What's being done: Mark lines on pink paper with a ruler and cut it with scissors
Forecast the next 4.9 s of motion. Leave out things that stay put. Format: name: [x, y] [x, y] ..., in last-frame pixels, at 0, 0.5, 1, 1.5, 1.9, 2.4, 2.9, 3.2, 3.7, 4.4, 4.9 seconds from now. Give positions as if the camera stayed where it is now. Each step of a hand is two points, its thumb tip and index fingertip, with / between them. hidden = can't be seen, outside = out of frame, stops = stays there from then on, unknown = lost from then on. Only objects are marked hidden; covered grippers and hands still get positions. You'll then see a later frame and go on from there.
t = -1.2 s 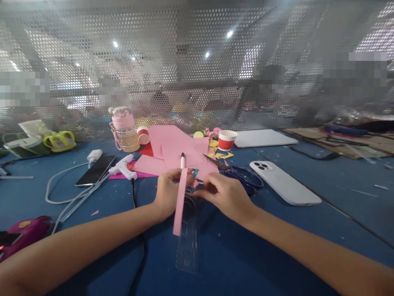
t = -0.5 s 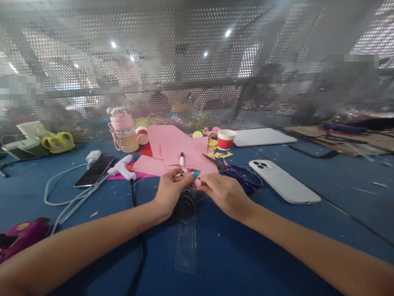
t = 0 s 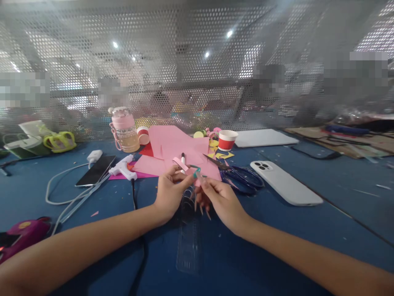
pink paper strip: [190, 171] [190, 170] [190, 172] [186, 168] [191, 168] [193, 168] [195, 172] [194, 177] [190, 166] [194, 172] [198, 172]
left hand: [199, 175]/[191, 172] [199, 172]/[198, 171] [197, 174]/[193, 180] [198, 174]/[193, 182] [207, 182]/[204, 185] [210, 182]/[205, 190] [210, 183]/[200, 187] [204, 178]/[196, 183] [199, 179]/[197, 183] [199, 175]/[195, 182] [203, 179]/[202, 183]
right hand: [199, 178]/[196, 193] [200, 177]/[198, 194] [198, 185]/[200, 200] [198, 188]/[202, 203] [200, 188]/[202, 195] [198, 188]/[221, 194] [200, 187]/[221, 197] [196, 191]/[215, 197] [190, 187]/[196, 195] [194, 188]/[198, 194] [194, 191]/[199, 195]

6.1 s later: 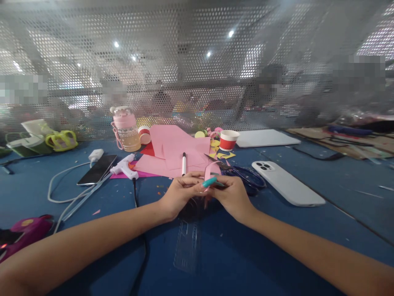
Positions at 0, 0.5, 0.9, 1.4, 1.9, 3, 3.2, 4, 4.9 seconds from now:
pink paper strip: [208, 173] [197, 171] [194, 173] [195, 174] [195, 169] [191, 165] [193, 165] [191, 165] [197, 166]
left hand: [214, 189]/[212, 189] [208, 183]/[206, 183] [201, 173]/[200, 180] [202, 174]/[200, 180] [210, 186]/[208, 185] [202, 175]/[201, 181] [206, 178]/[206, 186] [205, 178]/[204, 186] [209, 180]/[208, 187]
right hand: [197, 187]/[201, 190] [197, 184]/[197, 196] [197, 185]/[202, 197] [199, 184]/[201, 197] [203, 184]/[199, 190] [196, 187]/[198, 195] [198, 190]/[195, 196] [197, 187]/[195, 195] [201, 184]/[201, 190]

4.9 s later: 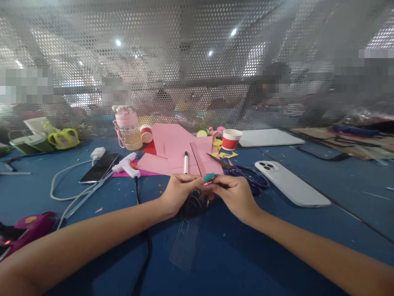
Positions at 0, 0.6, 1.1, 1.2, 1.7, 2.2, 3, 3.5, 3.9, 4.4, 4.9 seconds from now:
pink paper strip: [199, 165] [198, 167] [196, 164] [196, 165] [195, 166] [197, 167] [204, 172] [200, 169] [201, 172] [199, 173] [207, 174]
left hand: [212, 179]/[211, 187] [211, 180]/[208, 180] [204, 173]/[202, 174] [205, 173]/[201, 174] [203, 172]/[199, 171] [204, 173]/[202, 171] [213, 182]/[210, 182] [210, 179]/[207, 178] [207, 174]/[204, 181] [205, 176]/[203, 179] [216, 185]/[212, 185]
right hand: [204, 183]/[204, 189] [198, 188]/[200, 189] [198, 184]/[200, 193] [197, 184]/[199, 193] [199, 184]/[200, 191] [198, 185]/[200, 193] [201, 183]/[200, 187] [200, 186]/[200, 189] [200, 183]/[198, 195] [202, 185]/[206, 200] [209, 182]/[222, 195]

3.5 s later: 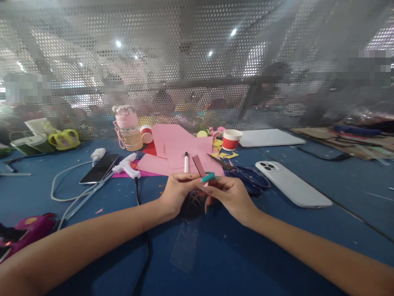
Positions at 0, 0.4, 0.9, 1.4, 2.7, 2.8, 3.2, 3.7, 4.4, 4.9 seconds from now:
pink paper strip: [201, 169] [201, 173] [200, 173] [207, 175] [205, 180] [205, 181] [208, 178] [204, 178] [205, 181] [206, 182]
left hand: [211, 180]/[207, 178] [208, 175]/[204, 182] [206, 176]/[203, 180] [216, 186]/[213, 185] [206, 174]/[203, 177] [208, 177]/[206, 180] [218, 191]/[218, 185] [208, 177]/[205, 183] [207, 176]/[206, 181] [211, 181]/[208, 185]
right hand: [200, 187]/[201, 190] [201, 184]/[199, 196] [202, 185]/[207, 200] [209, 182]/[222, 196] [202, 186]/[206, 195] [203, 187]/[205, 195] [204, 188]/[207, 195] [203, 184]/[201, 189] [204, 185]/[203, 193] [203, 183]/[203, 185]

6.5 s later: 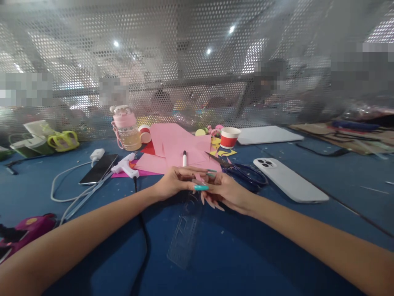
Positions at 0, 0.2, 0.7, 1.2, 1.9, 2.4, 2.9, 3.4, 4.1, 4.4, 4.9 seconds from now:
pink paper strip: [202, 180] [203, 182] [209, 186] [210, 186] [203, 183] [202, 184] [202, 181] [201, 180] [201, 179] stops
left hand: [203, 188]/[207, 180] [206, 188]/[208, 182] [214, 190]/[214, 188] [213, 189]/[216, 184] [208, 186]/[203, 184] [207, 189]/[205, 182] [205, 186]/[206, 177] [206, 187]/[205, 165] [207, 186]/[203, 166] [205, 185]/[200, 165] [206, 182]/[199, 166]
right hand: [198, 188]/[199, 186] [196, 187]/[194, 187] [202, 185]/[201, 189] [200, 185]/[205, 192] [200, 177]/[201, 189] [199, 181]/[201, 189] [204, 173]/[203, 188] [199, 175]/[203, 188] [197, 178]/[204, 189] [198, 176]/[204, 187] [202, 174]/[205, 184]

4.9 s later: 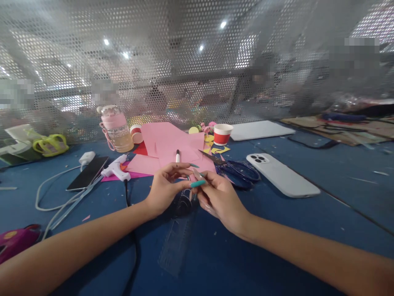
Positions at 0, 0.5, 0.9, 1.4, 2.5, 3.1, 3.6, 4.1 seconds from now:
pink paper strip: [193, 178] [193, 177] [193, 178] [195, 179] [192, 179] [195, 186] [197, 190] [196, 177]
left hand: [197, 183]/[190, 167] [197, 183]/[190, 167] [198, 185]/[192, 168] [198, 185]/[193, 169] [188, 174]/[190, 184] [193, 177]/[188, 190] [194, 180]/[186, 194] [193, 173]/[189, 184]
right hand: [193, 176]/[196, 185] [191, 175]/[196, 185] [191, 176]/[193, 184] [197, 174]/[195, 190] [191, 176]/[197, 190] [189, 195]/[195, 190] [189, 196]/[198, 196] [197, 182]/[193, 177]

